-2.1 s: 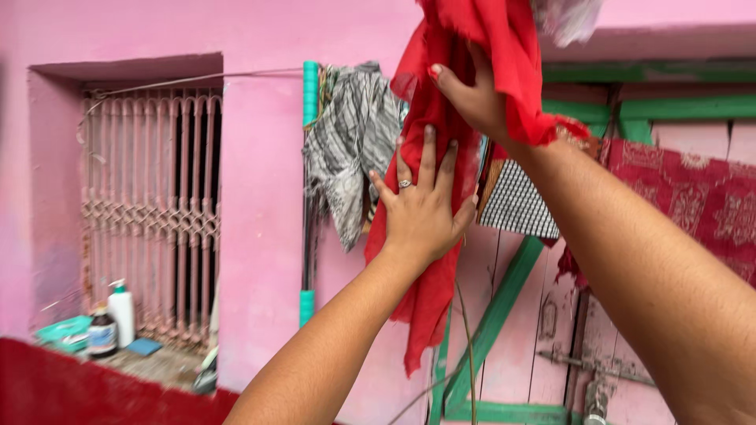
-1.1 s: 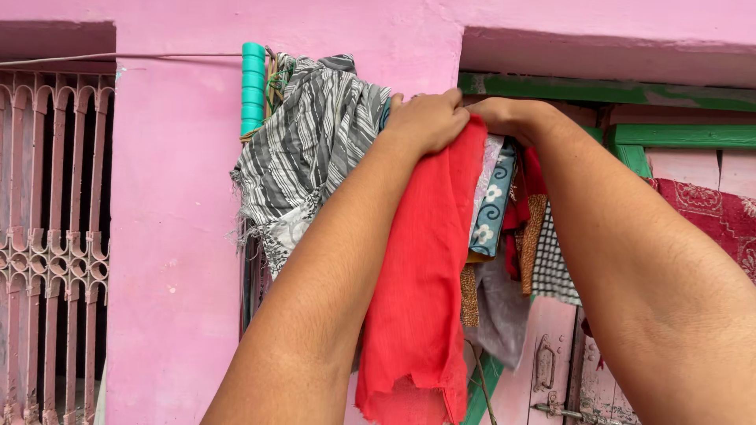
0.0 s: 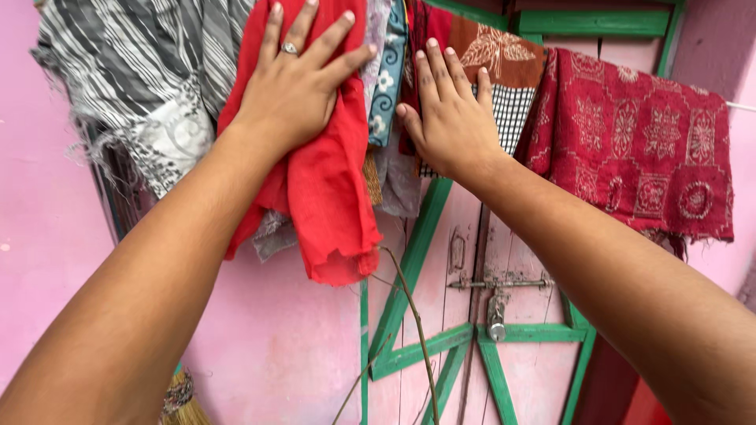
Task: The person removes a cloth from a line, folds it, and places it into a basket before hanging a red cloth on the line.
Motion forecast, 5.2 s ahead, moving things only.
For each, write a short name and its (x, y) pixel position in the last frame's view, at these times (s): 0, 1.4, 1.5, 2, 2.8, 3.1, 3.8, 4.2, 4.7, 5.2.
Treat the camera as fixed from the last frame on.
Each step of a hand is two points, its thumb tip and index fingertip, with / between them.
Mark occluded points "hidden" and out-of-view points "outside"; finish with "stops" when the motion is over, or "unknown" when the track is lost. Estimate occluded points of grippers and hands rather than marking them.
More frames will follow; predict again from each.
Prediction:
left hand: (337, 78)/(364, 50) outside outside unknown
right hand: (401, 107)/(424, 50) outside outside unknown

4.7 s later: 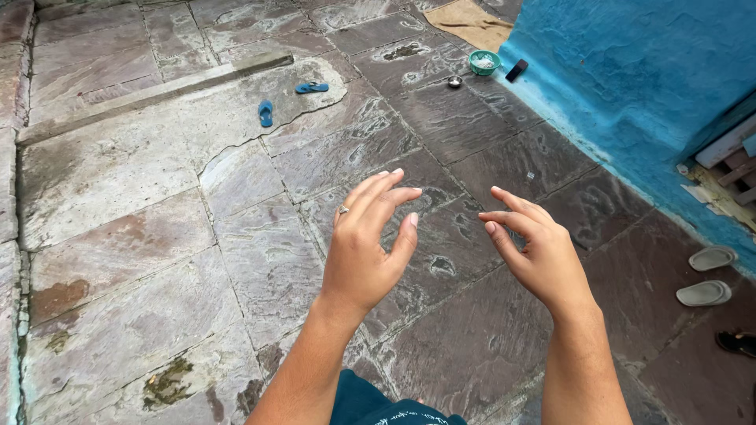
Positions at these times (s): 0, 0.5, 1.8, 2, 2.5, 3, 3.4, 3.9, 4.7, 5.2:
frayed orange cloth: hidden hidden hidden hidden outside outside outside outside (691, 27) outside
left hand: (412, 219)/(415, 192) (414, 36)/outside outside outside outside outside outside outside (680, 2)/(685, 11) (751, 10)/outside
right hand: (488, 228)/(485, 217) (485, 83)/(505, 42) outside outside outside outside outside outside (712, 27)/(712, 38) (745, 17)/outside

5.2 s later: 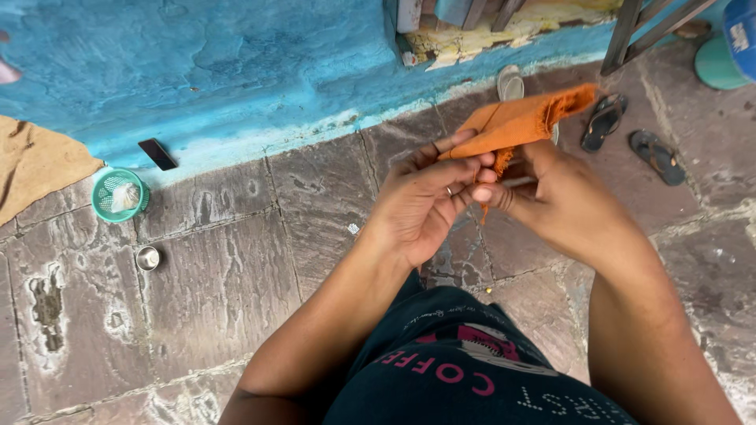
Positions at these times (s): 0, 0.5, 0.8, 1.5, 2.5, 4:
frayed orange cloth: (514, 122) (560, 1) outside outside outside outside
left hand: (465, 159)/(473, 133) (506, 56)/(495, 43) outside outside outside outside
right hand: (483, 191)/(494, 155) (581, 23)/(582, 10) outside outside outside outside

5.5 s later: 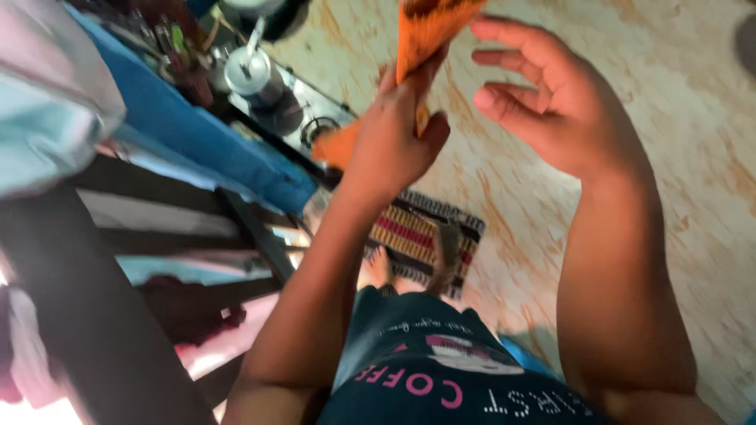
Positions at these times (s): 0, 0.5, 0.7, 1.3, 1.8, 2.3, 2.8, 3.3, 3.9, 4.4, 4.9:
frayed orange cloth: (425, 41) (487, 128) (484, 54) outside outside outside outside outside outside outside outside
left hand: (440, 114)/(436, 51) (466, 116)/(476, 51) (468, 40)/outside outside outside outside outside outside outside outside outside
right hand: (480, 105)/(482, 34) (514, 99)/(519, 24) (499, 14)/outside outside outside outside outside outside outside outside outside

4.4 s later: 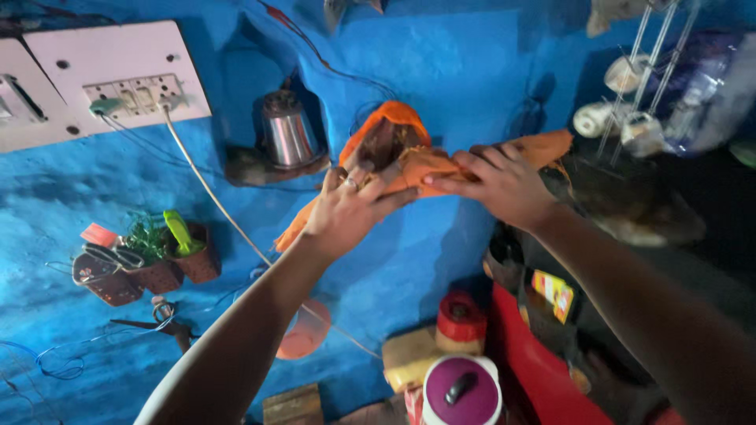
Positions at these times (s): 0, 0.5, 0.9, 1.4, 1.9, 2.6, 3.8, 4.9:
frayed orange cloth: (419, 171) (394, 103) (382, 124) (384, 151) (384, 151) hidden hidden hidden
left hand: (384, 214)/(418, 189) (382, 132)/(378, 103) (383, 154)/(375, 130) (383, 230)/(384, 199) (358, 278)/(359, 240) outside outside unknown
right hand: (467, 182)/(426, 177) (410, 101)/(390, 94) (394, 132)/(387, 105) (401, 224)/(404, 187) (409, 263)/(410, 234) outside/(318, 406) outside unknown

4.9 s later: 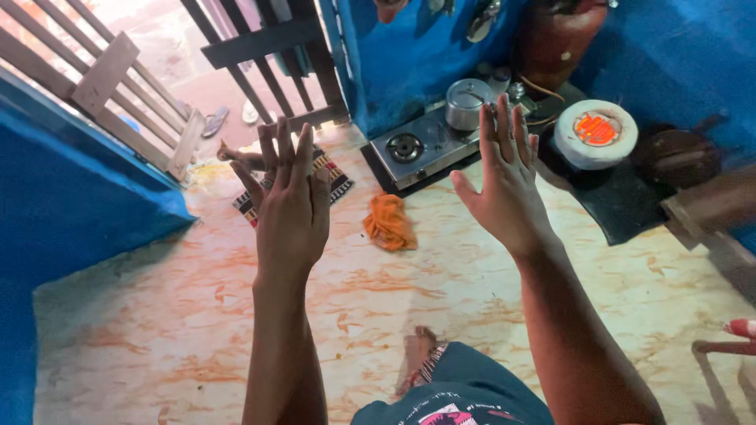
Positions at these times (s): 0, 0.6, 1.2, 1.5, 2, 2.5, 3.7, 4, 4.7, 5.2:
left hand: (322, 172)/(306, 124) (219, 121)/(195, 81) (88, 44)/(65, 6) (79, 25)/outside outside outside outside outside outside outside
right hand: (453, 178)/(488, 104) (334, 106)/(335, 31) (210, 51)/outside (194, 35)/outside outside outside outside outside outside outside

